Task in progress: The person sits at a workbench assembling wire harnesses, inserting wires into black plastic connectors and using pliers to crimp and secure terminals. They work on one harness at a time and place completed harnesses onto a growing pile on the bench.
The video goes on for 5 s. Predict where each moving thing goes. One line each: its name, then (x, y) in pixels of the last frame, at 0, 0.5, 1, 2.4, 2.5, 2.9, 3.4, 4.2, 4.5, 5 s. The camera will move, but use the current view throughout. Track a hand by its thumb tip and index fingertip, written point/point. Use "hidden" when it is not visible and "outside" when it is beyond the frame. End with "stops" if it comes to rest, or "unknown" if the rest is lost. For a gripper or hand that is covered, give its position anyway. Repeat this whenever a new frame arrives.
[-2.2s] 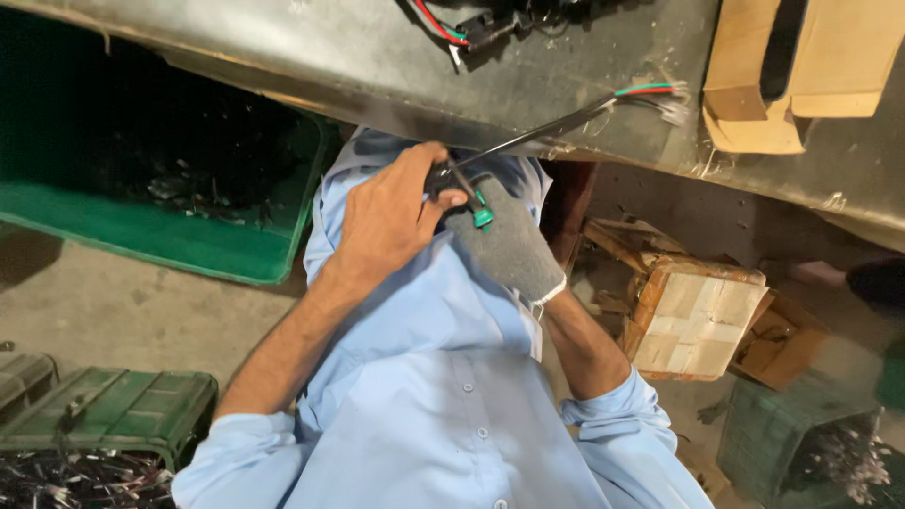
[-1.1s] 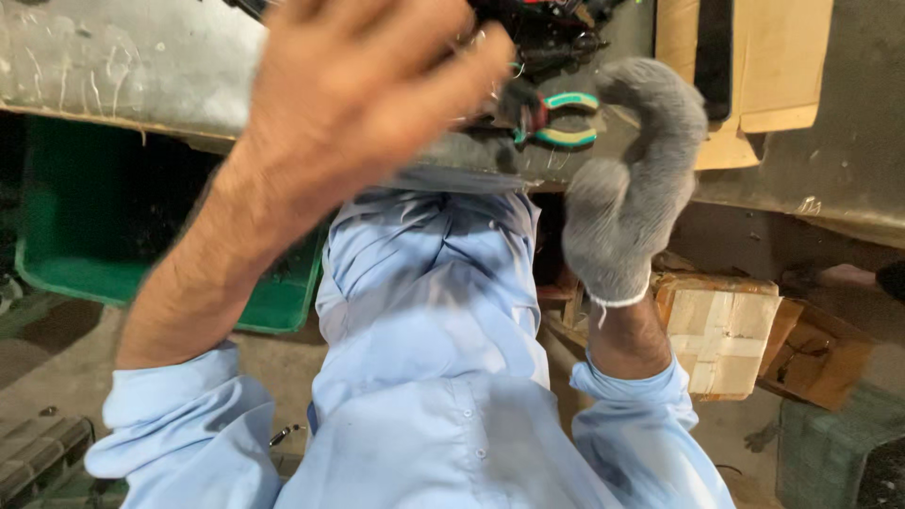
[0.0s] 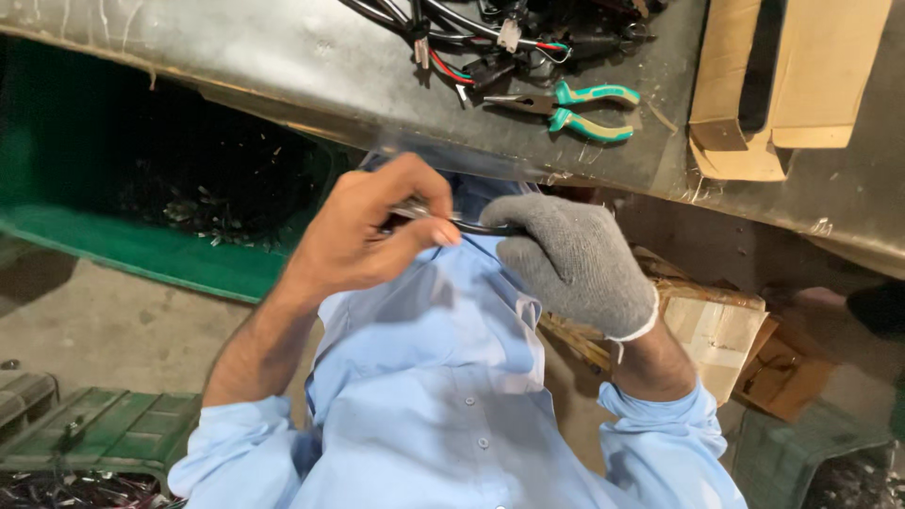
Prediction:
green-handled needle-nose pliers: (560, 107) (560, 107) (560, 107) (560, 107) (560, 107) (548, 238) (481, 227) (477, 246) (474, 243) (467, 236)
black wire harness: (481, 229) (467, 234) (538, 168) (553, 154) (551, 154) (545, 142) (550, 157) (526, 137) (526, 136) (533, 163)
left hand: (446, 237)/(430, 218) (426, 217)/(399, 194) (467, 251)/(461, 218) (470, 234)/(472, 212) (468, 225)/(468, 201) (464, 236)/(441, 185) (452, 249)/(441, 221) (451, 234)/(425, 200) (448, 230)/(426, 198) (441, 217)/(427, 185)
right hand: (508, 245)/(501, 221) (482, 250)/(472, 224) (500, 203)/(490, 201) (479, 224)/(483, 212) (484, 219)/(486, 202) (510, 209)/(529, 211) (474, 231)/(473, 214) (456, 262)/(470, 239) (454, 257)/(466, 235) (448, 245)/(468, 227)

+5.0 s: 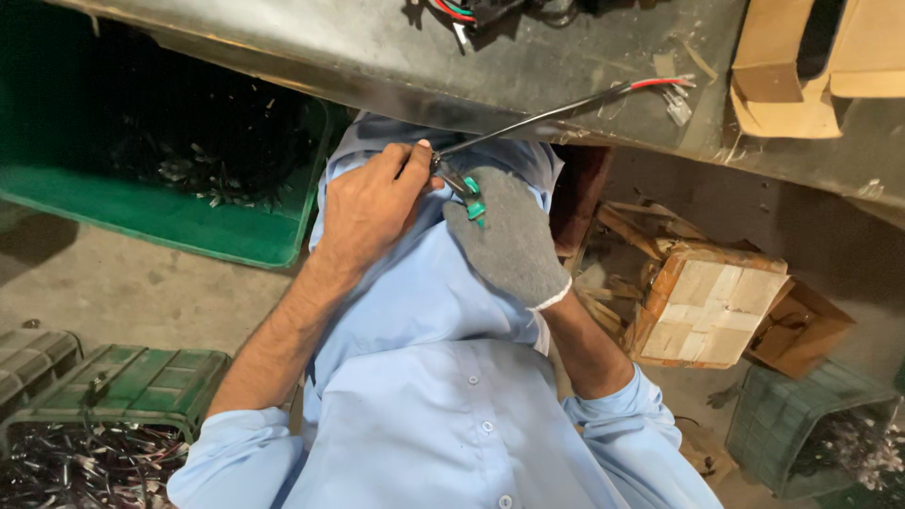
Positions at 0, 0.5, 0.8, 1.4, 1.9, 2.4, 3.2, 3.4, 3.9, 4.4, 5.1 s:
green-handled needle-nose pliers: (471, 199) (484, 197) (479, 198) (568, 60) stops
black wire harness: (544, 117) (569, 123) (552, 101) hidden hidden hidden hidden hidden hidden hidden hidden
black wire harness: hidden hidden hidden hidden (623, 201) (487, 178) (563, 105) (600, 129) (623, 144) (611, 165) (557, 99)
left hand: (442, 179)/(426, 143) (445, 182)/(448, 169) (453, 188)/(431, 148) (287, 13)/outside (496, 149)/(513, 118) (445, 199)/(429, 158) (459, 227)/(435, 126) (463, 199)/(463, 169) (474, 209)/(483, 182) (488, 219)/(496, 203) (459, 176)/(466, 140)
right hand: (450, 210)/(472, 189) (460, 203)/(472, 172) (456, 213)/(464, 181) (521, 82)/(573, 23) (611, 142)/(648, 107) (516, 190)/(510, 176) (509, 157)/(497, 160) (495, 173)/(497, 160) (488, 204)/(504, 185) (497, 219)/(519, 192) (523, 158)/(572, 119)

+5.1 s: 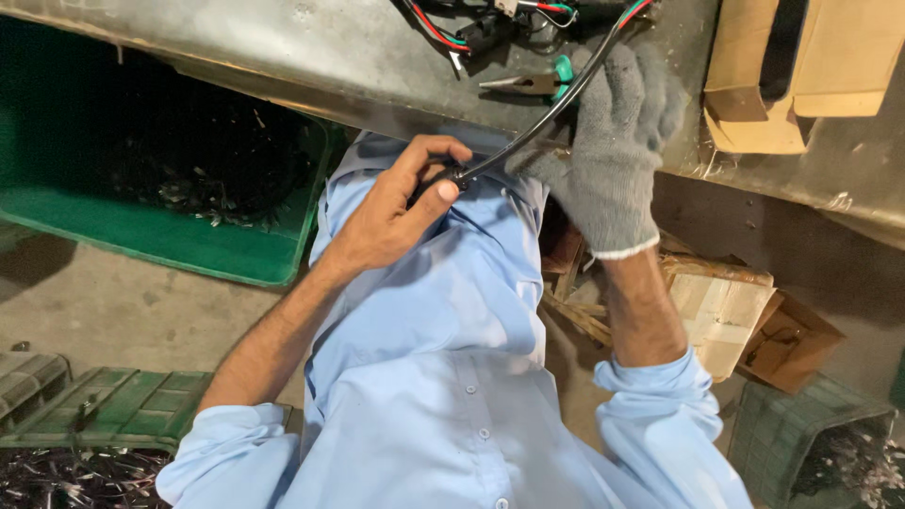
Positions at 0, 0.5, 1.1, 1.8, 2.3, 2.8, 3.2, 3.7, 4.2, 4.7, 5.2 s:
green-handled needle-nose pliers: (560, 83) (481, 214) (487, 219) (473, 218) (483, 211) (476, 211) (557, 92) stops
black wire harness: (546, 120) (559, 142) (532, 123) (527, 127) (542, 126) (523, 107) (187, 194) hidden hidden hidden hidden
black wire harness: hidden hidden hidden hidden hidden hidden hidden outside (574, 216) (635, 141) (471, 189)
left hand: (455, 192)/(461, 158) (464, 234)/(453, 197) (458, 219)/(439, 182) (448, 197)/(434, 161) (447, 202)/(446, 185) (455, 205)/(433, 174) (296, 155)/(221, 126) outside (539, 132)/outside (486, 187)/(489, 171) (437, 180)/(432, 130)
right hand: (515, 175)/(560, 138) (459, 228)/(462, 193) (467, 230)/(481, 204) (454, 231)/(472, 204) (459, 216)/(472, 193) (450, 223)/(462, 200) (519, 117)/(556, 63) (564, 88)/(631, 27) (660, 87)/(586, 120) (657, 157)/(598, 189) (503, 214)/(495, 196)

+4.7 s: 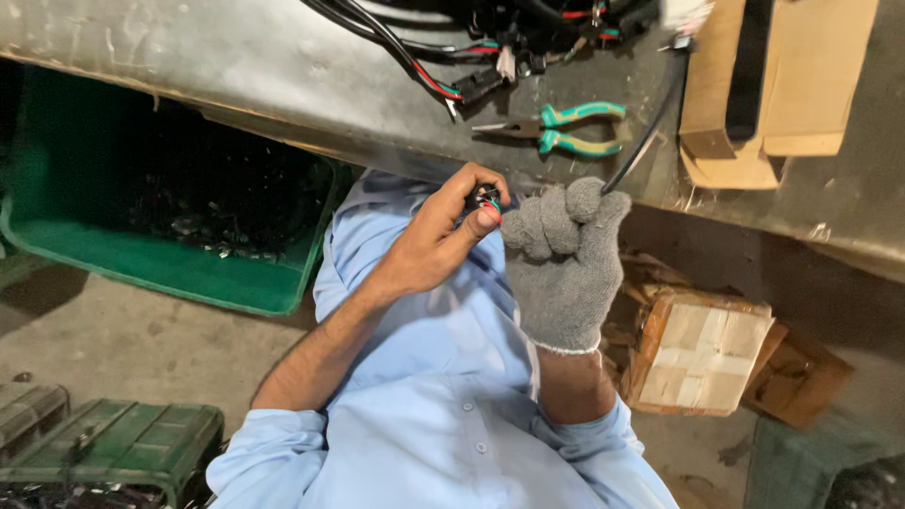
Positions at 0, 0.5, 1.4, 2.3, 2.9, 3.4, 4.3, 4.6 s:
green-handled needle-nose pliers: (547, 129) (547, 129) (547, 129) (547, 129) (547, 129) (530, 245) (480, 251) (477, 252)
black wire harness: (618, 177) (468, 221) (475, 180) (591, 205) (567, 167) (549, 157) (513, 150) (508, 149)
left hand: (482, 219)/(485, 204) (436, 212)/(432, 167) (329, 172)/(309, 98) (474, 262)/(481, 239) (474, 243)/(477, 224) (465, 259)/(449, 207) (449, 241)/(430, 208) (451, 243)/(426, 208)
right hand: (638, 191)/(585, 221) (498, 244)/(491, 227) (491, 225)/(487, 216) (481, 264)/(497, 245) (483, 233)/(491, 218) (500, 224)/(509, 229) (462, 262)/(479, 246) (457, 263)/(473, 247)

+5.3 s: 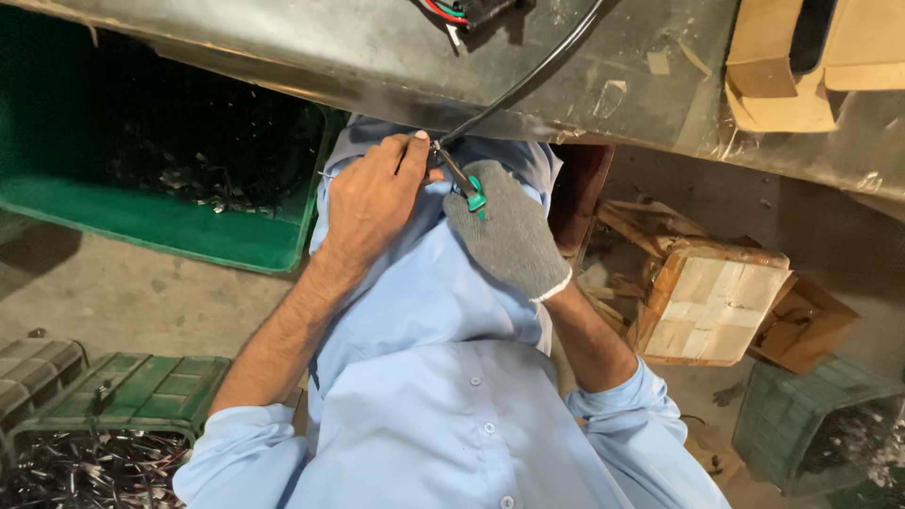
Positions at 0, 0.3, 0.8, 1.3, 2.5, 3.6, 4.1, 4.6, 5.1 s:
green-handled needle-nose pliers: (471, 194) (465, 187) (488, 191) (473, 191) (567, 50) stops
black wire harness: (527, 78) (524, 87) (544, 105) (517, 72) hidden hidden hidden hidden hidden
black wire harness: hidden hidden hidden hidden outside (406, 104) (596, 132) (613, 146) (566, 145)
left hand: (441, 174)/(424, 135) (441, 173)/(423, 130) (449, 184)/(445, 163) (438, 180)/(410, 147) outside (268, 139)/(236, 59) (445, 181)/(449, 166) (463, 210)/(460, 177) (465, 214)/(458, 177)
right hand: (450, 207)/(469, 179) (444, 204)/(464, 176) (463, 194)/(474, 165) (448, 209)/(459, 175) (685, 66)/outside (482, 182)/(484, 157) (498, 184)/(498, 168) (472, 202)/(486, 176) (473, 195)/(484, 181)

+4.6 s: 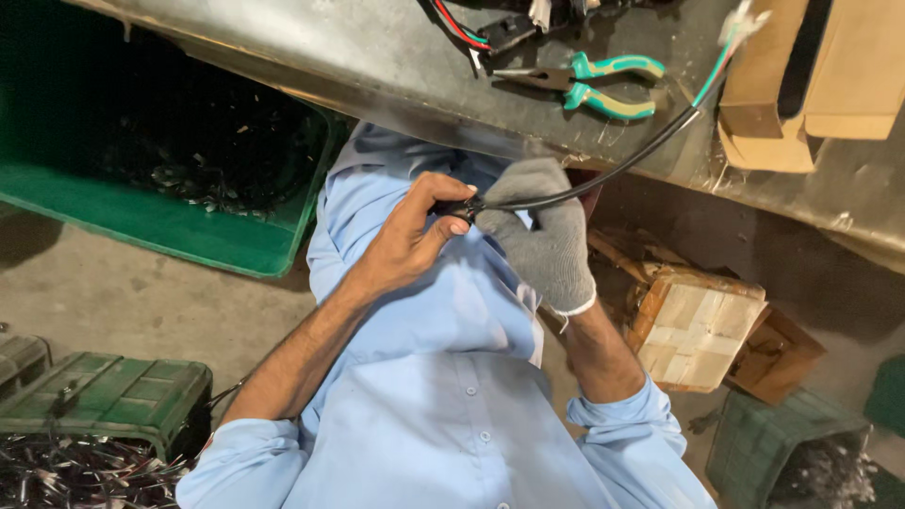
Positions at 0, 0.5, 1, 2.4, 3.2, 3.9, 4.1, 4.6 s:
green-handled needle-nose pliers: (578, 81) (578, 81) (578, 81) (480, 198) (492, 205) (487, 215) (482, 224) (482, 221)
black wire harness: (611, 173) (566, 169) (562, 163) (553, 133) (560, 155) (541, 114) (533, 118) (542, 135)
left hand: (463, 224)/(462, 193) (465, 228)/(460, 193) (465, 223)/(473, 196) (461, 222)/(442, 186) (449, 219)/(451, 206) (454, 211)/(422, 172) (451, 210)/(421, 174) (453, 210)/(433, 168)
right hand: (474, 217)/(490, 193) (474, 210)/(486, 198) (470, 218)/(484, 198) (462, 208)/(459, 181) (475, 212)/(473, 190) (462, 231)/(479, 203) (458, 238)/(471, 211) (458, 229)/(478, 212)

